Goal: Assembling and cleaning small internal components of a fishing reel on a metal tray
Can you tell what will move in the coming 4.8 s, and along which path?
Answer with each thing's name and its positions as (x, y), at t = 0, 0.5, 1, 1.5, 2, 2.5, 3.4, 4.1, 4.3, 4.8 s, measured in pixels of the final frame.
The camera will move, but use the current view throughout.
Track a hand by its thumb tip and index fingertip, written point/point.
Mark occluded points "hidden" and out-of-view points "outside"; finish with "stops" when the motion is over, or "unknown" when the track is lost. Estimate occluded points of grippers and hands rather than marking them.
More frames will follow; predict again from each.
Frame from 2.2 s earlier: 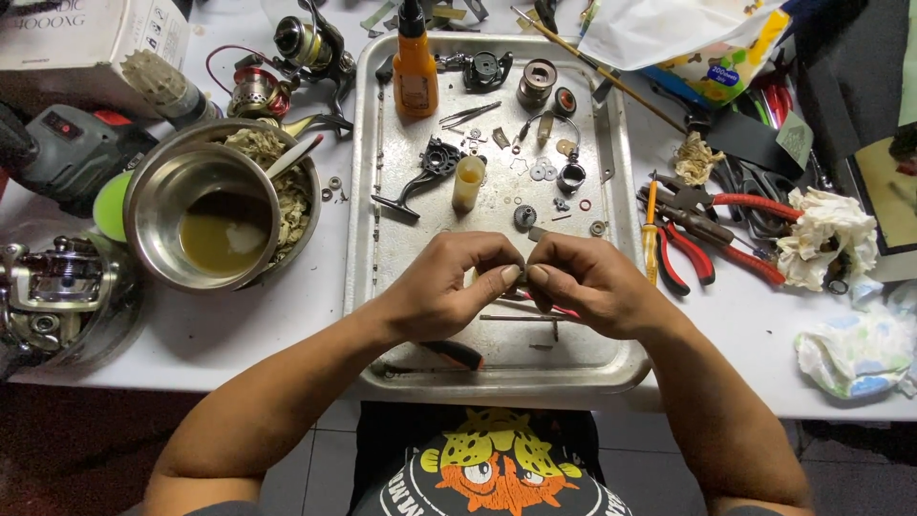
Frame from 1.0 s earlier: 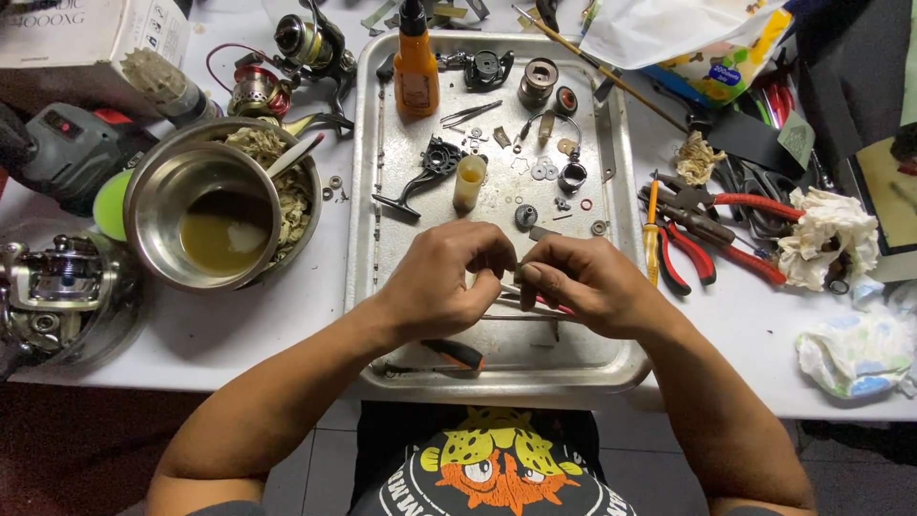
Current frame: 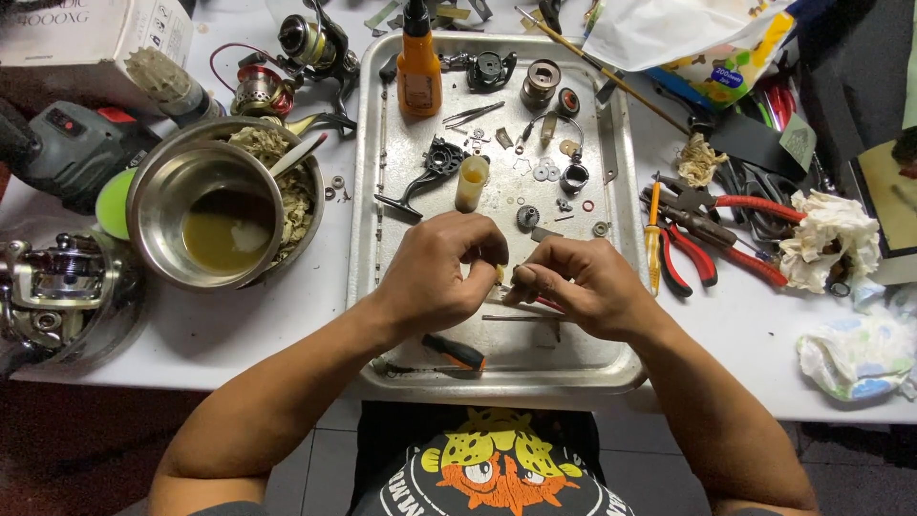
small flat metal reel part: (509, 275) hidden hidden hidden (499, 252) (521, 258) (521, 255) (521, 267) hidden hidden
grey sandpaper strip: (516, 278) (514, 275) (518, 274) (521, 269) (524, 264) (526, 259) (528, 254) (528, 265) hidden hidden
left hand: (484, 259)/(501, 267) (479, 254)/(496, 262) (480, 252)/(497, 259) (485, 250)/(500, 256) (490, 250)/(503, 246) (514, 256)/(520, 255) (514, 254)/(522, 254) (510, 273)/(526, 266) (512, 283)/(521, 278) (504, 281)/(516, 275)
right hand: (515, 275)/(515, 290) (522, 260)/(511, 273) (520, 265)/(516, 281) (515, 257)/(497, 265) (525, 261)/(503, 254) (530, 262)/(524, 229) (523, 266)/(521, 277) (525, 264)/(528, 279) (523, 274)/(531, 286) (520, 271)/(524, 285)

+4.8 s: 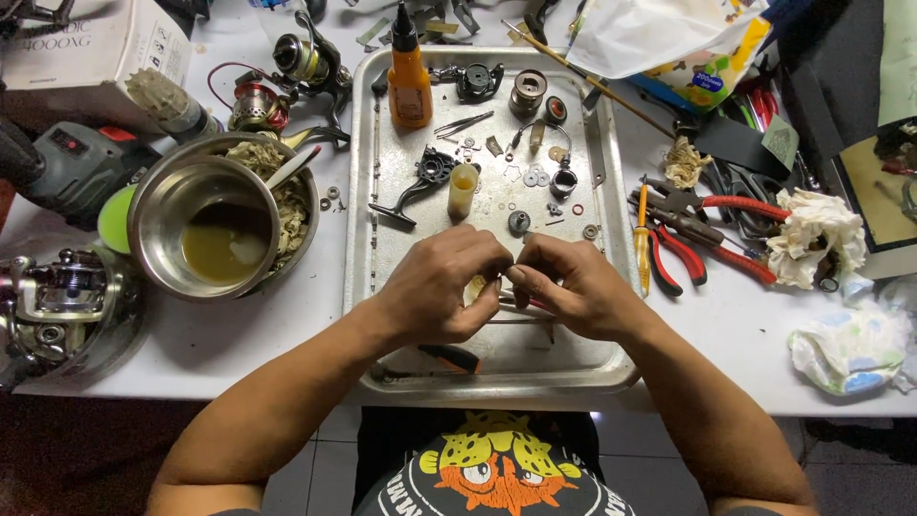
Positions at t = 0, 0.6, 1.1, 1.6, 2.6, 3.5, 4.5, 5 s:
left hand: (495, 283)/(506, 277) (502, 279)/(506, 270) (504, 292)/(506, 278) (504, 282)/(505, 270) (501, 266)/(504, 264) (520, 284)/(508, 272) (501, 257)/(509, 260) (508, 278)/(509, 268)

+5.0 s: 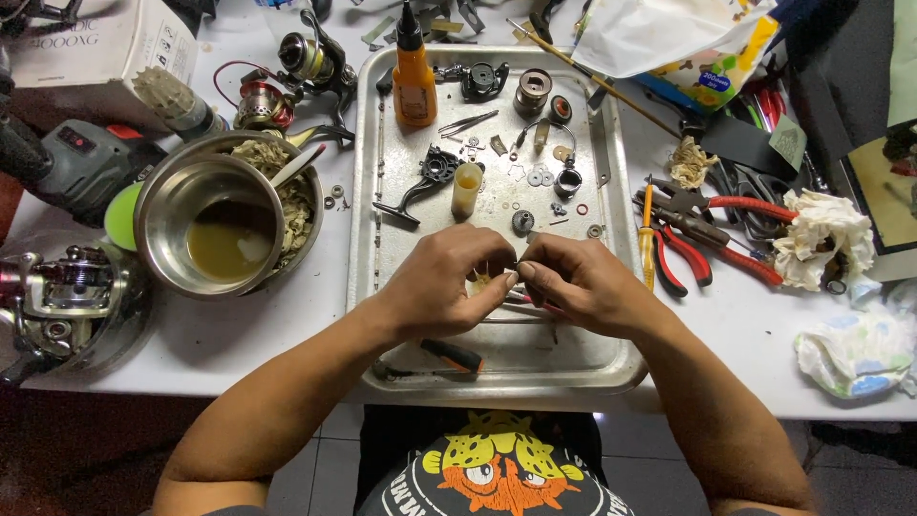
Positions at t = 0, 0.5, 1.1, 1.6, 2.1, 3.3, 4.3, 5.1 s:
right hand: (521, 267)/(523, 286) (519, 264)/(526, 283) (517, 265)/(518, 281) (523, 260)/(521, 272) (530, 257)/(527, 267) (524, 258)/(525, 268) (538, 263)/(541, 288) (540, 258)/(532, 277)

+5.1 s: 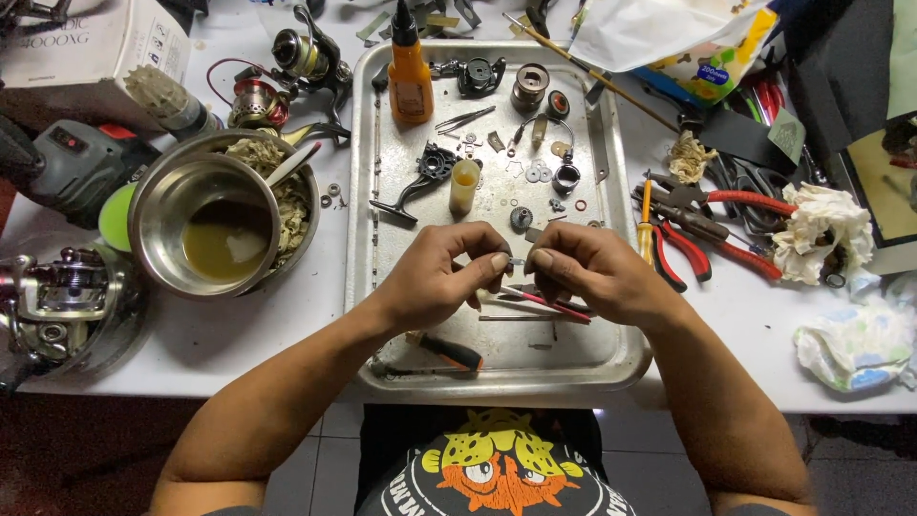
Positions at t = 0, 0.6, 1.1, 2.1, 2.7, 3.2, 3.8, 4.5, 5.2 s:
grey sandpaper strip: (530, 264) (543, 246) (516, 257) (519, 262) (518, 266) hidden hidden hidden hidden
right hand: (539, 256)/(531, 276) (544, 244)/(535, 253) (523, 265)/(513, 242) (518, 267)/(520, 283) (516, 268)/(518, 284) (529, 268)/(532, 280) (533, 270)/(527, 285) (523, 274)/(522, 278) (530, 269)/(523, 270)

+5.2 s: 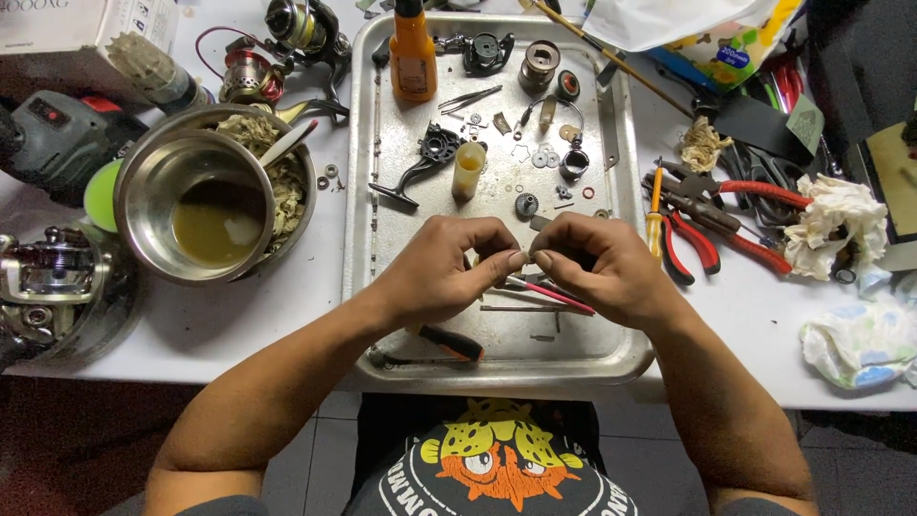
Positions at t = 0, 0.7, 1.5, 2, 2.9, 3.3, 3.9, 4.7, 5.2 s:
small flat metal reel part: (526, 258) (519, 234) (468, 176) (415, 141) (479, 185) (482, 186) (488, 203) (502, 219) (505, 225)
yellow screwdriver: (655, 226) (655, 226) (655, 226) (655, 226) (655, 226) (655, 226) (662, 212) (563, 250) (564, 253)
left hand: (523, 254)/(518, 263) (511, 235)/(516, 234) (457, 181)/(462, 179) (409, 149)/(406, 152) (468, 191)/(464, 191) (471, 192)/(467, 193) (481, 210)/(476, 212) (496, 220)/(488, 225) (495, 227)/(494, 238)
right hand: (538, 257)/(530, 258) (542, 241)/(544, 232) (582, 204)/(575, 194) (618, 174)/(619, 179) (679, 183)/(688, 177) (667, 173)/(683, 169) (674, 149)/(680, 166) (536, 239)/(528, 232) (527, 247)/(531, 248)

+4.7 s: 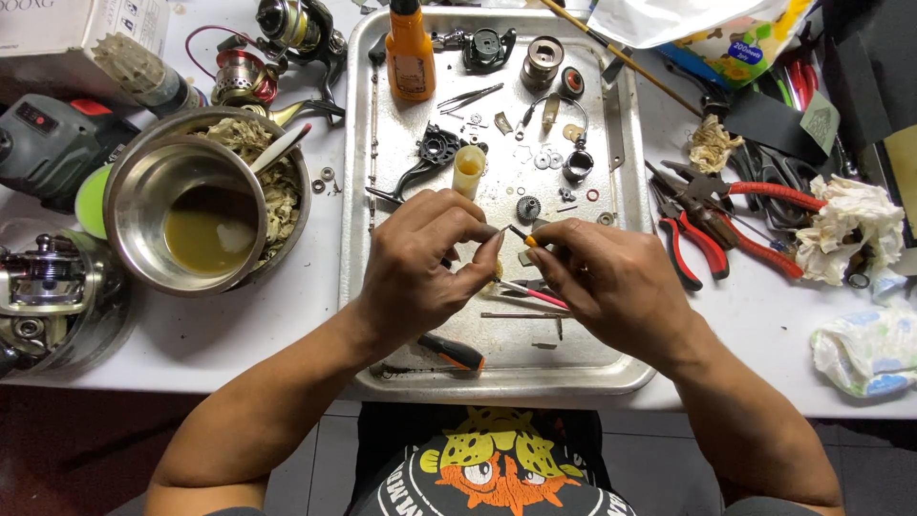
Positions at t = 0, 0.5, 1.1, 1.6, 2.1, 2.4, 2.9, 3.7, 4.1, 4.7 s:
small flat metal reel part: (503, 231) (505, 238) (500, 227) (519, 256) (510, 244) (499, 220) (476, 201) (474, 195) (482, 208) (512, 244)
yellow screwdriver: (566, 267) (565, 270) (579, 280) (588, 287) (623, 270) (652, 247) (680, 225) stops
small stained crumpled tissue: (712, 145) (712, 145) (712, 145) (712, 145) (712, 145) (712, 145) (712, 145) (712, 145) (741, 126) (718, 122)
left hand: (496, 231)/(488, 237) (495, 240)/(493, 252) (485, 236)/(483, 244) (513, 259)/(507, 265) (503, 249)/(500, 256) (488, 225)/(479, 233) (461, 208)/(459, 214) (465, 201)/(459, 204) (471, 216)/(468, 220) (498, 249)/(496, 247)
right hand: (538, 249)/(530, 242) (529, 258)/(533, 258) (555, 244)/(535, 258) (531, 268)/(525, 255) (597, 215)/(574, 225) (686, 145)/(688, 182) (665, 174)/(688, 166) (757, 150)/(783, 139) (725, 135)/(758, 126) (720, 123)/(731, 102)

